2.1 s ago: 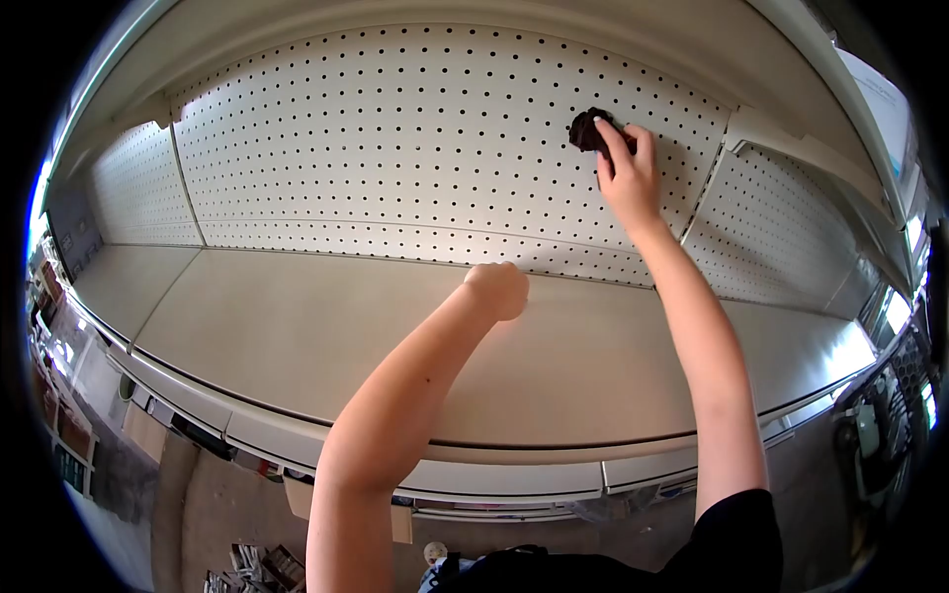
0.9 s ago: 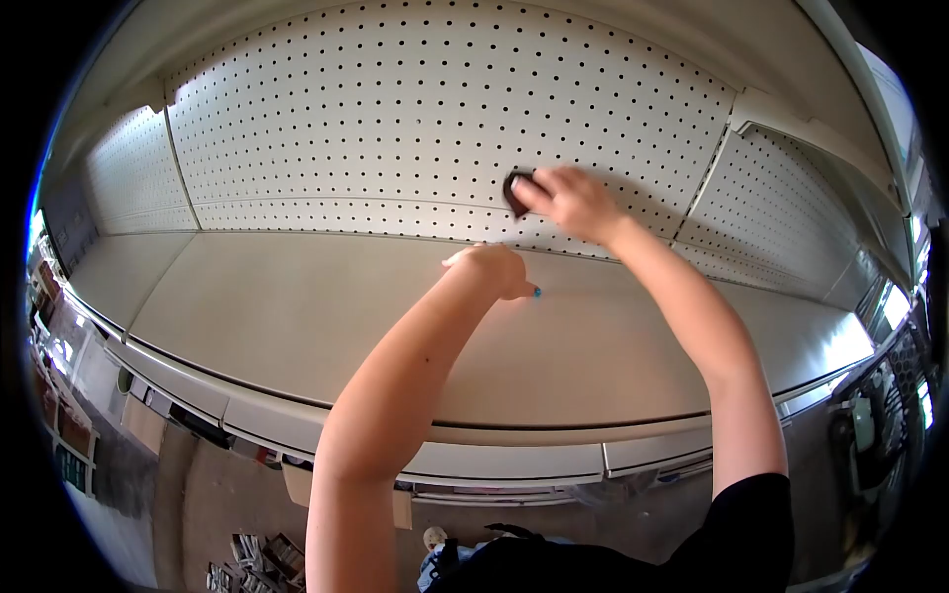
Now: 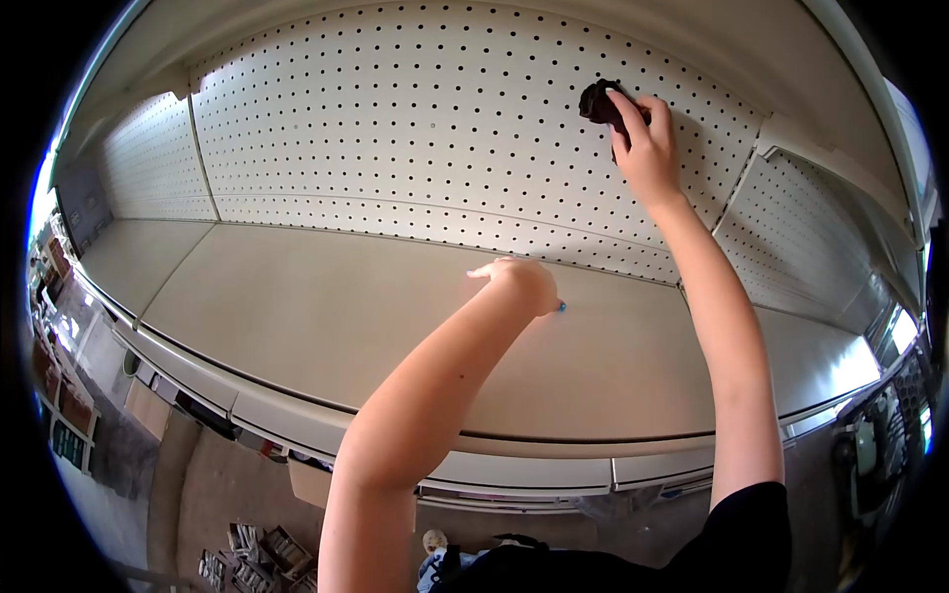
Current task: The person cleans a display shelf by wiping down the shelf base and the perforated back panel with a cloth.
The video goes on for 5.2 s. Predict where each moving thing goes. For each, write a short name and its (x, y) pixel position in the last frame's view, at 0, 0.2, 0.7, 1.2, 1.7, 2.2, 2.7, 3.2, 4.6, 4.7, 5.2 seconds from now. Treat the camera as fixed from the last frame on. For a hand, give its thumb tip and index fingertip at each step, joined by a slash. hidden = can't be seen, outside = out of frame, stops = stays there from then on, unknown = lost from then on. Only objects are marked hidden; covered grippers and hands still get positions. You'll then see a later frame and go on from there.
dark brown cleaning cloth: (605, 104) (545, 189) (597, 93) (512, 227) (510, 195) (566, 82) (484, 241) (539, 104) (480, 142) (422, 206) (530, 150)
left hand: (560, 304)/(521, 293) (559, 302)/(518, 279) (573, 289)/(522, 262) (553, 294)/(504, 261) (540, 283)/(491, 235) (546, 287)/(501, 270) (426, 243)/(416, 226) (387, 210)/(401, 172) (326, 167)/(338, 133) (323, 175)/(335, 142) (315, 202)/(321, 160)
right hand: (617, 126)/(611, 93) (558, 201)/(547, 185) (608, 118)/(600, 88) (535, 230)/(512, 223) (529, 206)/(512, 190) (583, 107)/(568, 75) (499, 250)/(484, 239) (548, 128)/(547, 97) (490, 165)/(488, 140) (446, 217)/(427, 206) (527, 167)/(544, 147)

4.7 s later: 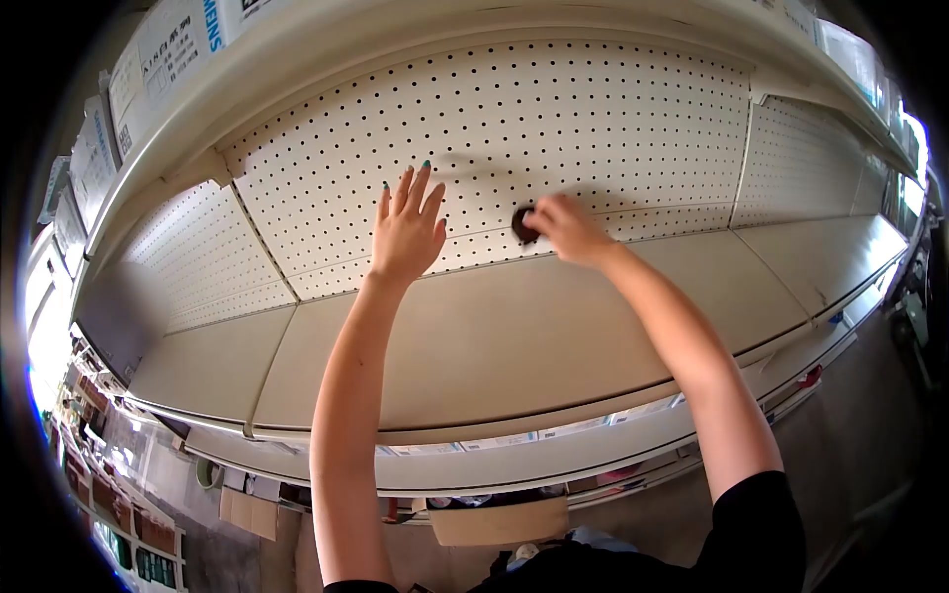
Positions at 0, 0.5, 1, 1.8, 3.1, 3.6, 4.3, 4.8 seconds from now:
dark brown cleaning cloth: (526, 225) (605, 155) (476, 259) (479, 244) (554, 137) (465, 245) (467, 237) (576, 139)
left hand: (435, 220)/(440, 187) (426, 249)/(423, 208) (428, 258)/(430, 216) (426, 265)/(429, 219) (426, 265)/(428, 223) (423, 268)/(427, 224) stops
right hand: (550, 229)/(532, 224) (605, 169)/(615, 150) (484, 260)/(483, 243) (480, 248)/(486, 233) (559, 157)/(560, 129) (468, 240)/(474, 226) (478, 248)/(473, 234) (580, 155)/(583, 128)

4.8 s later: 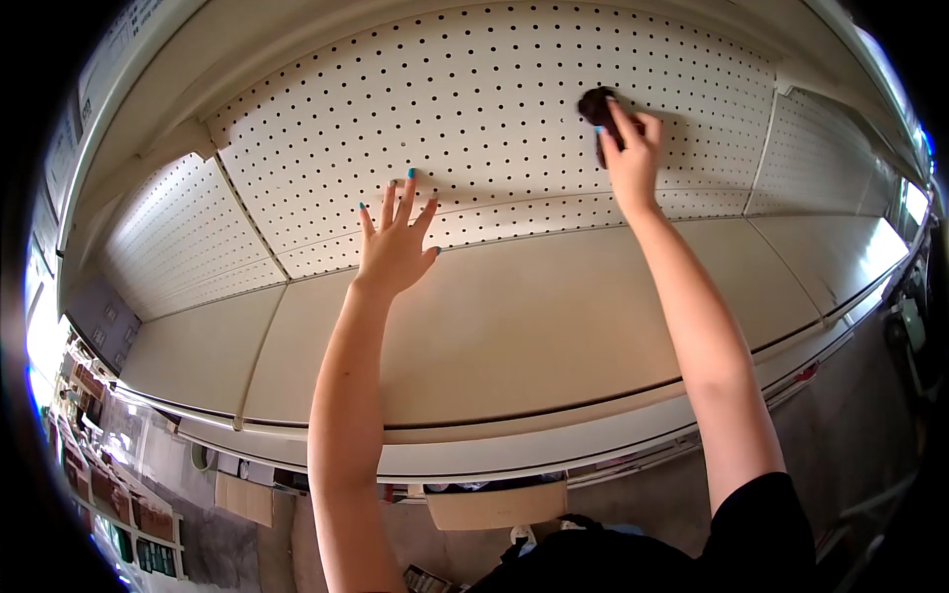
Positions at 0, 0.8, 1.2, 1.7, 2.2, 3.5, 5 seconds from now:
dark brown cleaning cloth: (601, 111) (535, 107) (515, 118) (399, 213) (432, 146) (405, 163) (350, 246)
left hand: (427, 252)/(431, 202) (399, 231)/(412, 197) (381, 207)/(388, 175) (330, 221)/(336, 189) (326, 227)/(330, 192) (323, 234)/(327, 193) (300, 225)/(298, 190)
right hand: (603, 129)/(609, 100) (542, 127)/(546, 105) (520, 141)/(520, 107) (399, 215)/(416, 207) (450, 174)/(425, 140) (413, 171)/(416, 153) (367, 249)/(344, 243)

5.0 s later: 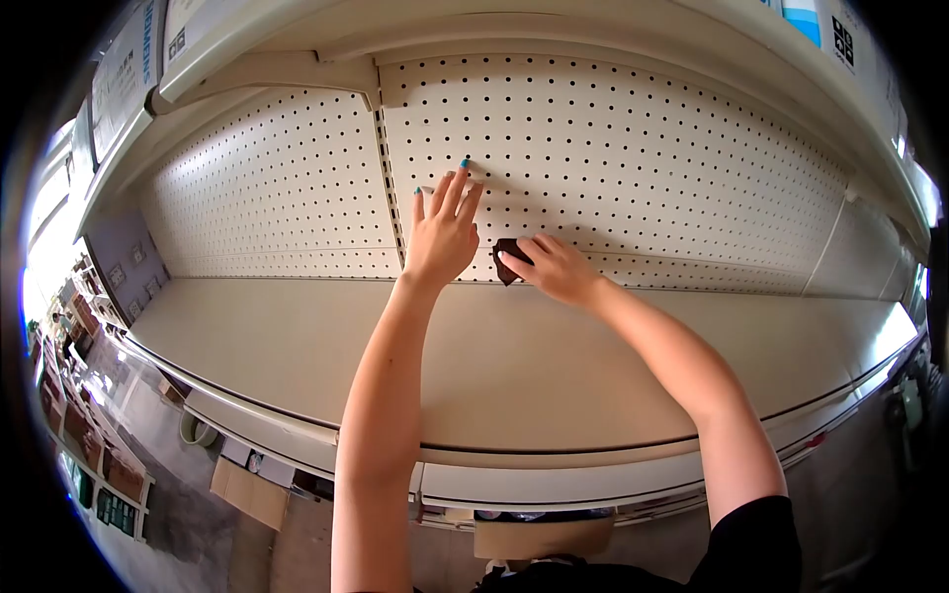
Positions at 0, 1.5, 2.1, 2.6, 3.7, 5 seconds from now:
dark brown cleaning cloth: (510, 261) (486, 249) (534, 126) (459, 270) (412, 158) (398, 257)
left hand: (464, 224)/(477, 186) (435, 221)/(459, 183) (436, 222)/(451, 187) (413, 224)/(403, 167) (368, 227)/(375, 191) (361, 227)/(367, 193)
right hand: (526, 268)/(507, 257) (505, 256)/(486, 243) (554, 141)/(533, 116) (479, 275)/(453, 268) (426, 169)/(411, 151) (416, 260)/(399, 247)

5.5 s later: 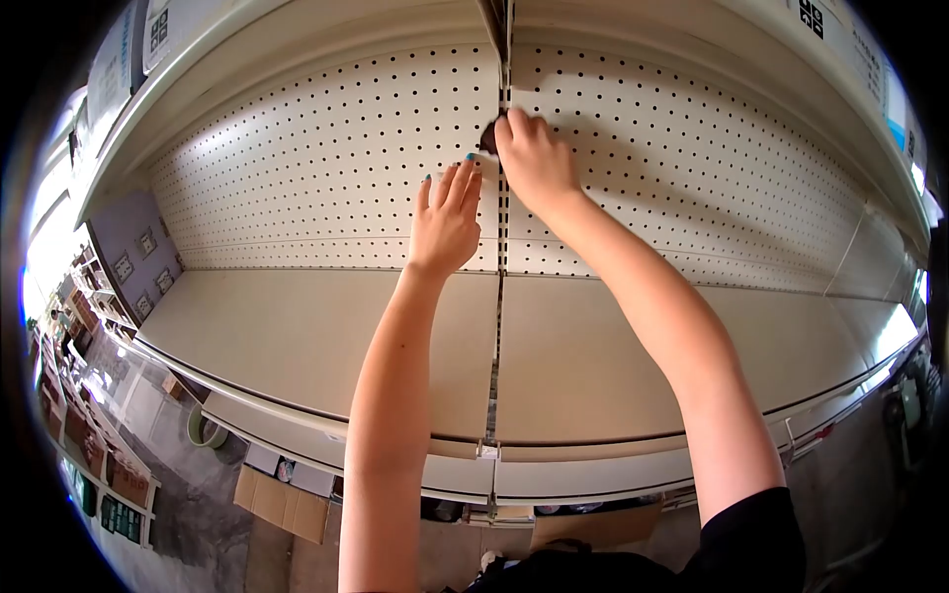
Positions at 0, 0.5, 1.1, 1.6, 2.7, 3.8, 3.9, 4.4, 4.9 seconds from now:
dark brown cleaning cloth: (494, 136) (489, 110) (493, 179) (491, 141) (496, 239) (508, 221) (509, 220) (488, 162) (501, 229)
left hand: (462, 212)/(473, 175) (464, 210)/(474, 171) (467, 212)/(476, 175) (459, 211)/(469, 173) (461, 213)/(468, 175) (511, 205)/(491, 248) (516, 202)/(493, 234) (492, 187)/(481, 154) (494, 244)/(507, 227)
right hand: (514, 144)/(514, 130) (514, 121)/(512, 106) (512, 190)/(510, 178) (508, 156)/(505, 139) (513, 248)/(510, 242) (507, 234)/(518, 209) (504, 225)/(521, 201) (590, 306)/(582, 279) (589, 323)/(587, 315)

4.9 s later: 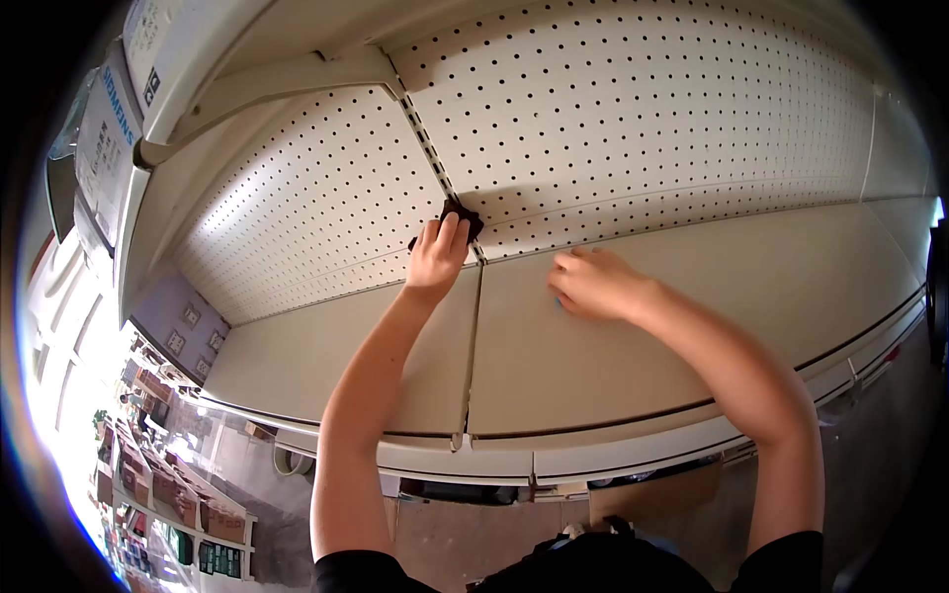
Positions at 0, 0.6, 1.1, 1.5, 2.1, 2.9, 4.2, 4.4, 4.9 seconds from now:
dark brown cleaning cloth: (458, 224) (453, 218) (433, 184) (469, 249) (435, 84) (441, 64) (639, 145) (580, 84) (570, 56)
left hand: (457, 240)/(462, 221) (449, 235)/(459, 228) (432, 201)/(446, 188) (464, 267)/(477, 259) (454, 104)/(442, 70) (472, 89)/(470, 53) (641, 175)/(664, 165) (583, 119)/(607, 98) (593, 87)/(603, 48)
right hand: (567, 296)/(566, 288) (567, 303)/(565, 292) (573, 302)/(565, 294) (571, 307)/(560, 290) (569, 304)/(565, 291) (570, 307)/(564, 293) (565, 303)/(558, 288) (566, 306)/(560, 293) (603, 233)/(589, 233)

